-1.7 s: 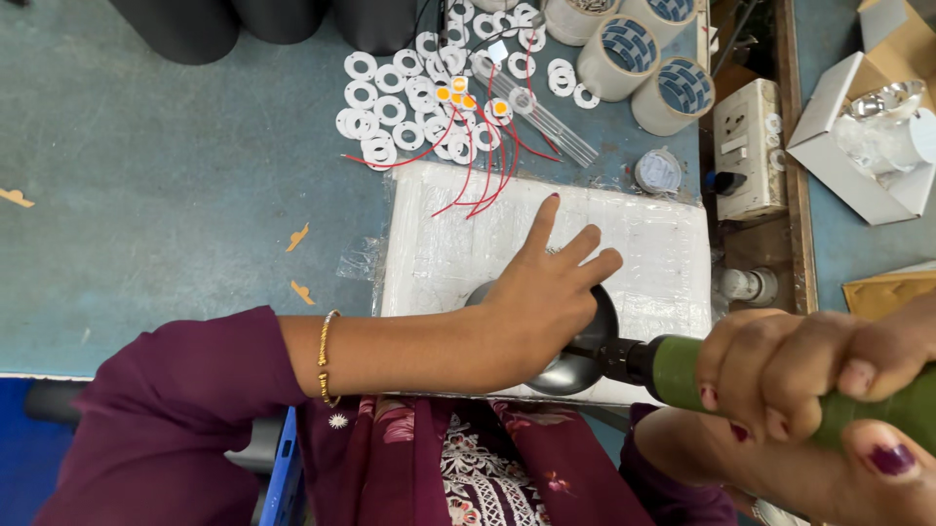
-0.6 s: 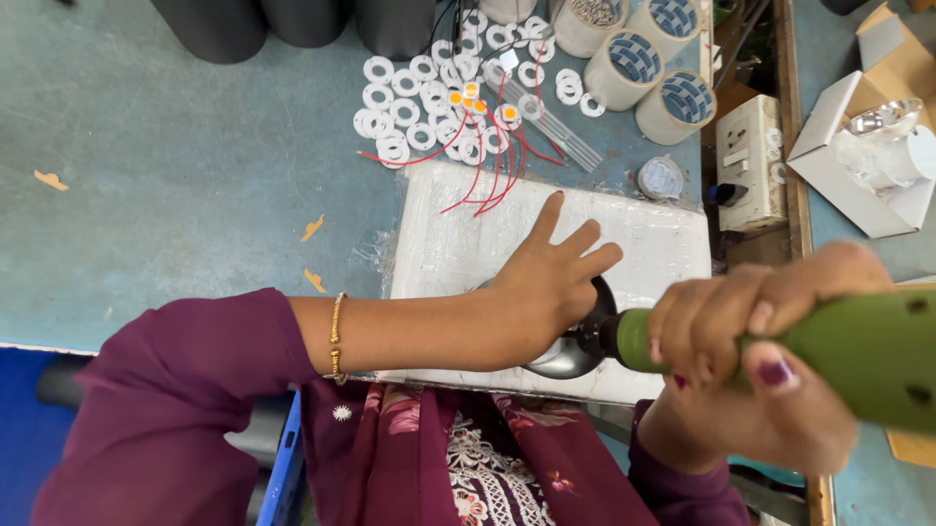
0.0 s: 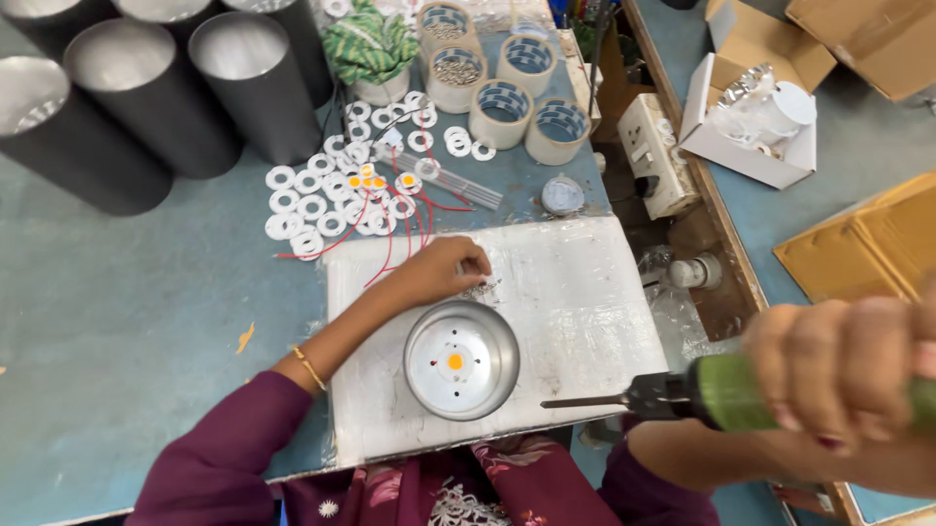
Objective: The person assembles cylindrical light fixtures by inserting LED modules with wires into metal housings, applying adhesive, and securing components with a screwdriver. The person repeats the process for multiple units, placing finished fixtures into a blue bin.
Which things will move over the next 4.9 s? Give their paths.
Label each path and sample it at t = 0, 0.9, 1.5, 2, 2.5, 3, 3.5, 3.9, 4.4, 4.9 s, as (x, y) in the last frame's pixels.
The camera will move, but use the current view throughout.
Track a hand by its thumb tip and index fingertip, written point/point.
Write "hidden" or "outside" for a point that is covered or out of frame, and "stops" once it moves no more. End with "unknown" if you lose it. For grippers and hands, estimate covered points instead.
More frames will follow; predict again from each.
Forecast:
green electric screwdriver: (775, 392) (795, 358) (771, 370) (698, 330) (684, 327) (642, 306) (594, 262) (557, 255) (502, 263) (554, 274)
left hand: (485, 281)/(490, 272) (487, 290)/(487, 280) (457, 350)/(466, 329) (483, 390)/(465, 367) (473, 388)/(464, 374) (464, 411)/(463, 303) (471, 438)/(435, 278) (476, 431)/(437, 277) (470, 425)/(435, 275) (475, 431)/(429, 294)
right hand: (923, 410)/(897, 398) (820, 391)/(801, 335) (893, 397)/(876, 427) (865, 326)/(835, 350) (846, 317)/(819, 349) (747, 273)/(730, 248) (575, 260)/(573, 233) (548, 241)/(552, 223) (491, 251)/(496, 230) (563, 255)/(562, 240)

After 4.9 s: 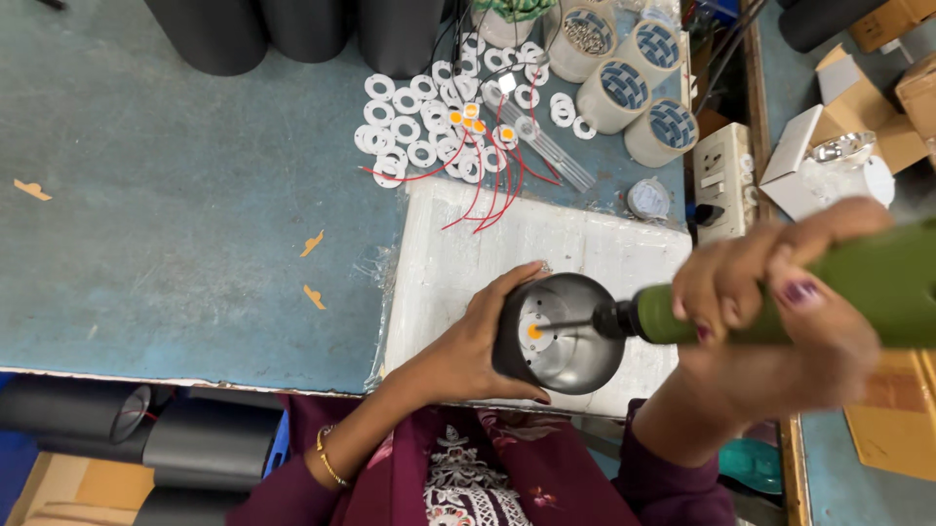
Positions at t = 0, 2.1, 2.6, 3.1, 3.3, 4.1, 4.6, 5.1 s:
green electric screwdriver: (775, 297) hidden hidden hidden hidden (910, 267) stops
black cylindrical metal housing: (559, 335) (78, 485) outside outside outside hidden hidden hidden
black cylindrical metal housing: (209, 34) (209, 34) (209, 34) (209, 34) (209, 34) (192, 31) (530, 302) (550, 327)
left hand: (544, 406)/(537, 264) (109, 467)/(39, 465) (186, 490)/outside (104, 438)/outside (151, 304)/(24, 280) (239, 42)/(161, 8) (452, 293)/(491, 305) (499, 158)/(471, 162)

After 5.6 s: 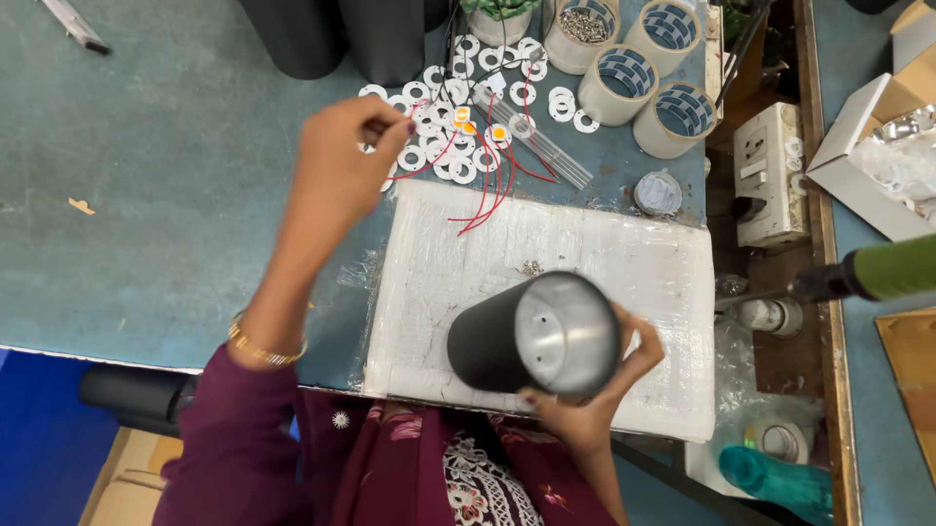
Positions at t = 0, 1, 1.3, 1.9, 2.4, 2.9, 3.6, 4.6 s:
black cylindrical metal housing: (534, 338) (515, 350) stops
LED module with red and black wires: (456, 126) (381, 228) (570, 351) (569, 361) (591, 342) (600, 355) (608, 344) (583, 331)
left hand: (406, 128)/(401, 129) (298, 304)/(293, 286) (421, 408)/(437, 379) (374, 330)/(413, 302) (477, 312)/(485, 299) (491, 320)/(494, 304) (515, 310)/(523, 296) (519, 315)/(520, 306)
right hand: (523, 375)/(640, 317) (500, 424)/(566, 334) (598, 384)/(696, 327) (686, 424)/(700, 378) (600, 373)/(617, 351) (580, 375)/(601, 363) (573, 376)/(573, 348) (549, 369)/(548, 343)

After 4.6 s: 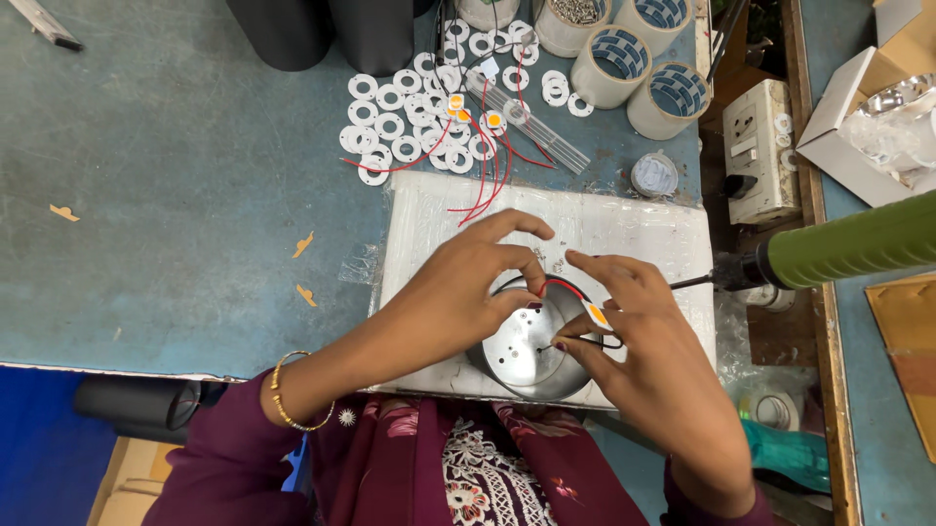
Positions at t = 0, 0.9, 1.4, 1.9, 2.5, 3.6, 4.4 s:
LED module with red and black wires: (597, 316) (578, 321) (572, 314) (530, 308) (553, 310) (529, 327) (517, 312)
left hand: (532, 303)/(533, 294) (519, 301)/(537, 291) (543, 309)/(558, 299) (503, 325)/(507, 310) (527, 301)/(535, 298) (506, 337)/(513, 322) (493, 326)/(508, 313)
right hand: (564, 354)/(562, 329) (555, 347)/(568, 327) (553, 357)/(554, 329) (554, 343)/(556, 327) (586, 360)/(593, 342) (564, 350)/(562, 339) (645, 224)/(666, 187)

